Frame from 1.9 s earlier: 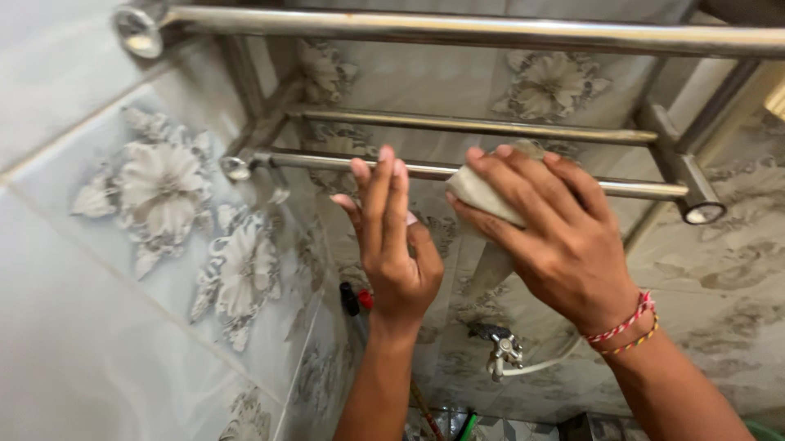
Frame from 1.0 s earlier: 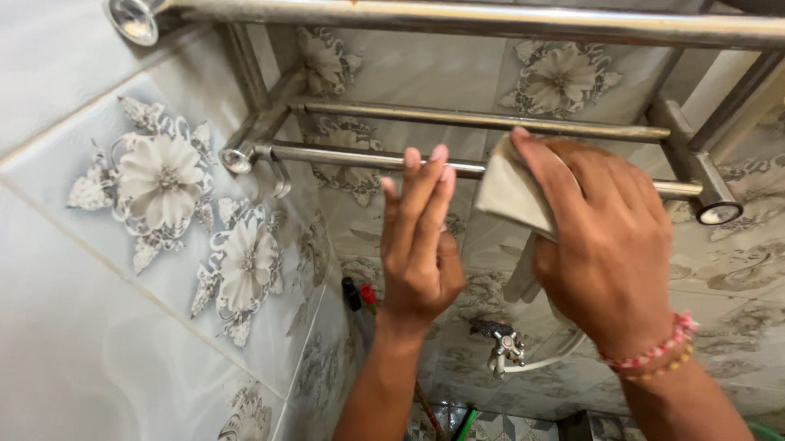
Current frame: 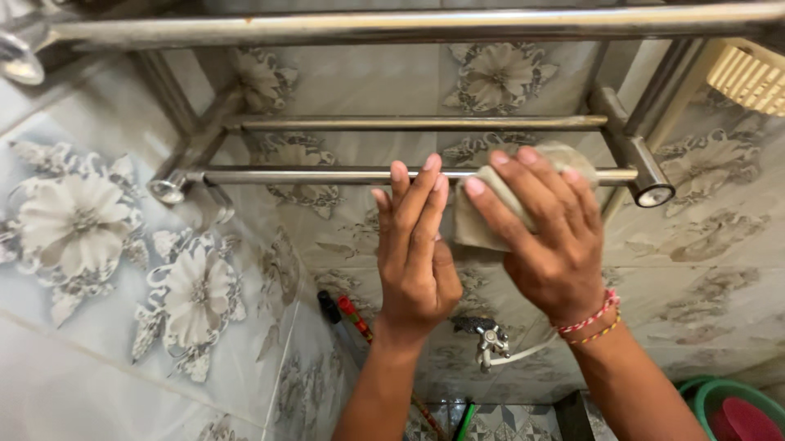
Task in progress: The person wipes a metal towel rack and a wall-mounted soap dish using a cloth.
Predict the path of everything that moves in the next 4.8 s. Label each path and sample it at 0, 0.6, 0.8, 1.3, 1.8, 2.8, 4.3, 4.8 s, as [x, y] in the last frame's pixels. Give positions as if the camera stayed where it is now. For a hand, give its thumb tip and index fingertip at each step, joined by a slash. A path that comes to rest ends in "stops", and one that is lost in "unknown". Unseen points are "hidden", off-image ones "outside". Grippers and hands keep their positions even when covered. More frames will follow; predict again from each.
grey-beige cloth: [515, 196] [540, 193] [548, 231] [698, 213] outside outside outside outside
left hand: [426, 230]/[438, 177] [428, 229]/[441, 182] [455, 228]/[476, 181] [556, 241]/[598, 197] [604, 235]/[656, 191] outside outside [769, 197]/[728, 97]
right hand: [506, 206]/[477, 176] [501, 210]/[491, 198] [527, 232]/[539, 216] [721, 208]/[753, 161] outside outside outside outside

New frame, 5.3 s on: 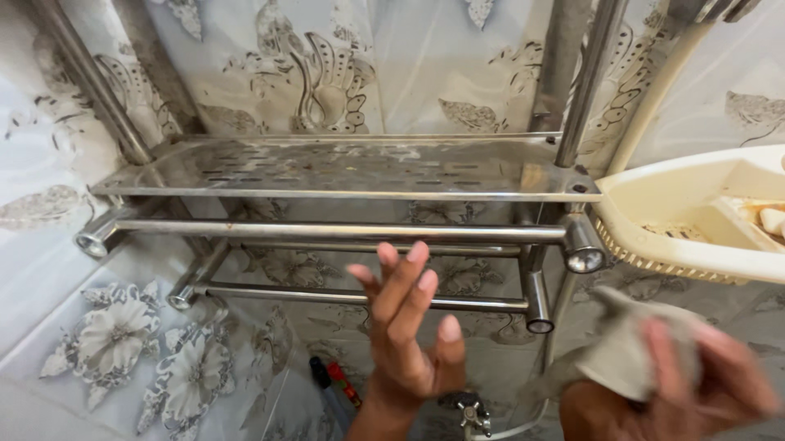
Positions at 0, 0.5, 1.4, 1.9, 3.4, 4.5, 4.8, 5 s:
grey-beige cloth: [626, 349] [473, 253] [436, 272] [442, 270] [384, 266] [300, 278] [332, 279] [263, 268]
left hand: [448, 314]/[430, 278] [388, 296]/[386, 271] [375, 307]/[373, 292] [379, 311]/[367, 295] [313, 314]/[271, 300] [288, 332]/[243, 308] [290, 334]/[243, 309] [289, 333]/[237, 306]
right hand: [578, 315]/[590, 297] [432, 270]/[442, 221] [432, 275]/[416, 239] [438, 267]/[434, 234] [415, 270]/[371, 241] [317, 286]/[283, 264] [354, 274]/[322, 254] [281, 288]/[252, 255]

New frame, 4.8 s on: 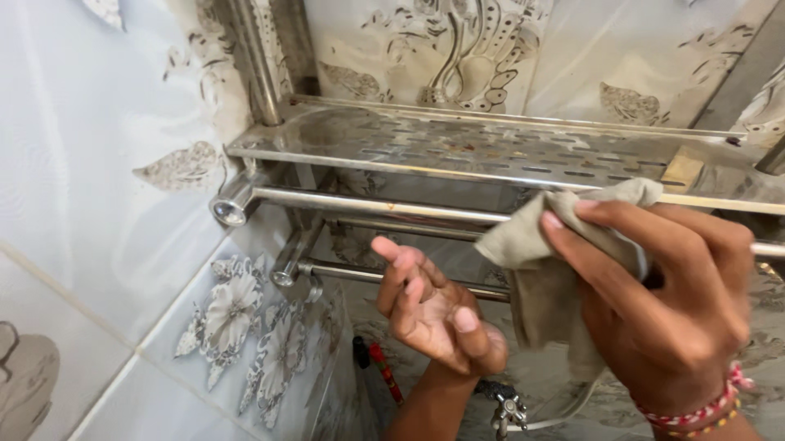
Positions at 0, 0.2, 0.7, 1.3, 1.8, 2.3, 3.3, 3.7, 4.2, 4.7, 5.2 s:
grey-beige cloth: [552, 251] [474, 233] [459, 246] [421, 247] [385, 256] [298, 252] [257, 249] [216, 257] [165, 247] [225, 259] [228, 258]
left hand: [461, 308]/[416, 277] [469, 307]/[419, 274] [410, 287]/[346, 255] [404, 342]/[314, 256] [398, 356]/[292, 271] [350, 371]/[264, 291] [294, 403]/[234, 301] [286, 402]/[226, 301] [267, 411]/[213, 293] [280, 409]/[219, 303] [311, 402]/[260, 293]
right hand: [574, 247]/[554, 222] [485, 256]/[475, 216] [478, 235]/[450, 216] [427, 248]/[401, 223] [401, 279]/[358, 246] [307, 297]/[284, 245] [271, 298]/[244, 260] [208, 303]/[188, 253] [179, 282]/[152, 225] [253, 269]/[207, 244] [255, 310]/[219, 270]

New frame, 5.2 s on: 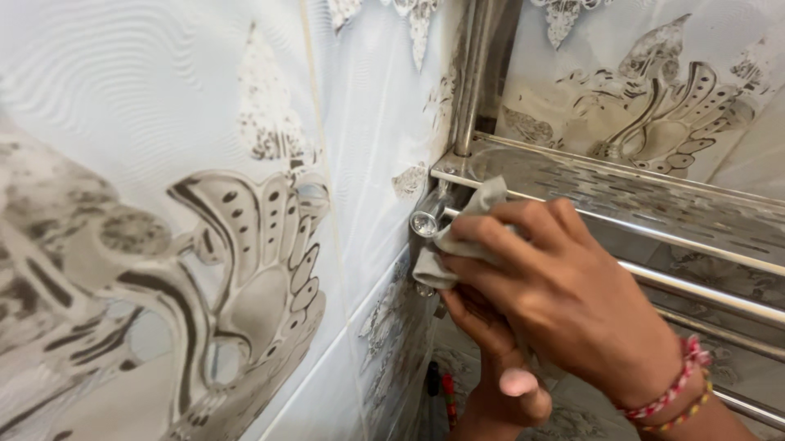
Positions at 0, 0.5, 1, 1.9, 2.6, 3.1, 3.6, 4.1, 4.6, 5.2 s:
grey-beige cloth: [466, 243] [485, 239] [526, 264] [688, 316] outside outside outside outside outside outside
left hand: [510, 392]/[441, 280] [489, 390]/[431, 270] [509, 397]/[429, 272] [642, 412]/[572, 259] [709, 430]/[659, 304] outside outside outside outside outside
right hand: [477, 294]/[455, 250] [471, 247]/[468, 210] [531, 279]/[529, 239] [688, 314]/[705, 285] outside outside outside outside outside outside

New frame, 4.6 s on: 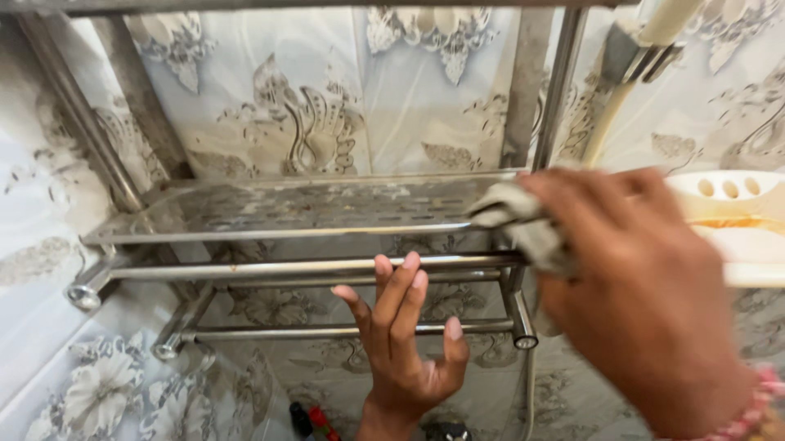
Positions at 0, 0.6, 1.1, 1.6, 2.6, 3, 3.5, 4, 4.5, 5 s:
grey-beige cloth: [525, 227] [498, 247] [492, 244] [474, 240] [454, 250] [415, 246] [512, 229] [430, 253] [375, 254] [317, 257]
left hand: [450, 318]/[420, 280] [469, 309]/[443, 273] [452, 310]/[428, 276] [446, 308]/[417, 272] [374, 313]/[345, 285] [371, 313]/[344, 283] [374, 311]/[349, 283] [380, 315]/[353, 281] [314, 307]/[294, 264] [291, 324]/[270, 285]
right hand: [554, 248]/[541, 181] [534, 287]/[505, 221] [539, 270]/[503, 217] [487, 259]/[460, 202] [497, 282]/[443, 222] [457, 282]/[405, 218] [523, 265]/[511, 213] [475, 276]/[425, 228] [423, 292]/[370, 231] [349, 281]/[312, 237]

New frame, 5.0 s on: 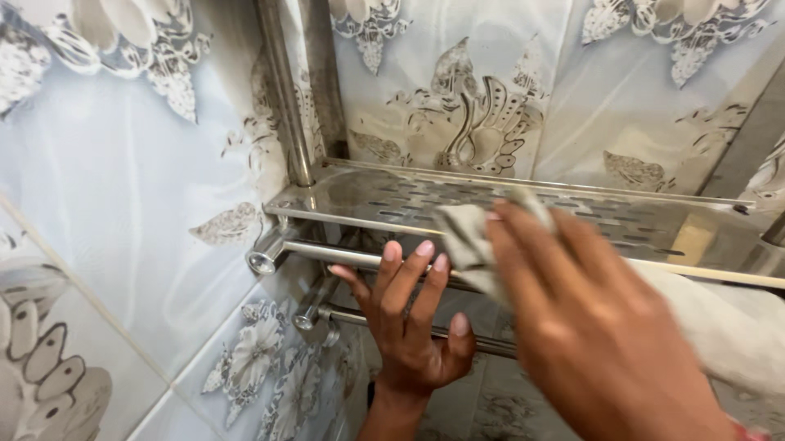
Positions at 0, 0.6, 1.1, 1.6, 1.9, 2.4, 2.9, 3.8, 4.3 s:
grey-beige cloth: [503, 245] [515, 244] [532, 250] [446, 244] [469, 258] [334, 244] [286, 236] [320, 238] [380, 228]
left hand: [456, 311]/[443, 265] [447, 299]/[428, 257] [434, 297]/[394, 253] [427, 290]/[387, 257] [399, 280]/[368, 247] [354, 298]/[294, 287] [349, 295]/[284, 290] [342, 293]/[298, 299] [393, 277]/[345, 261]
right hand: [535, 280]/[505, 222] [547, 284]/[514, 220] [591, 304]/[537, 221] [481, 274]/[444, 214] [518, 294]/[470, 228] [358, 282]/[318, 226] [319, 278]/[274, 215] [386, 284]/[312, 230] [426, 266]/[360, 219]

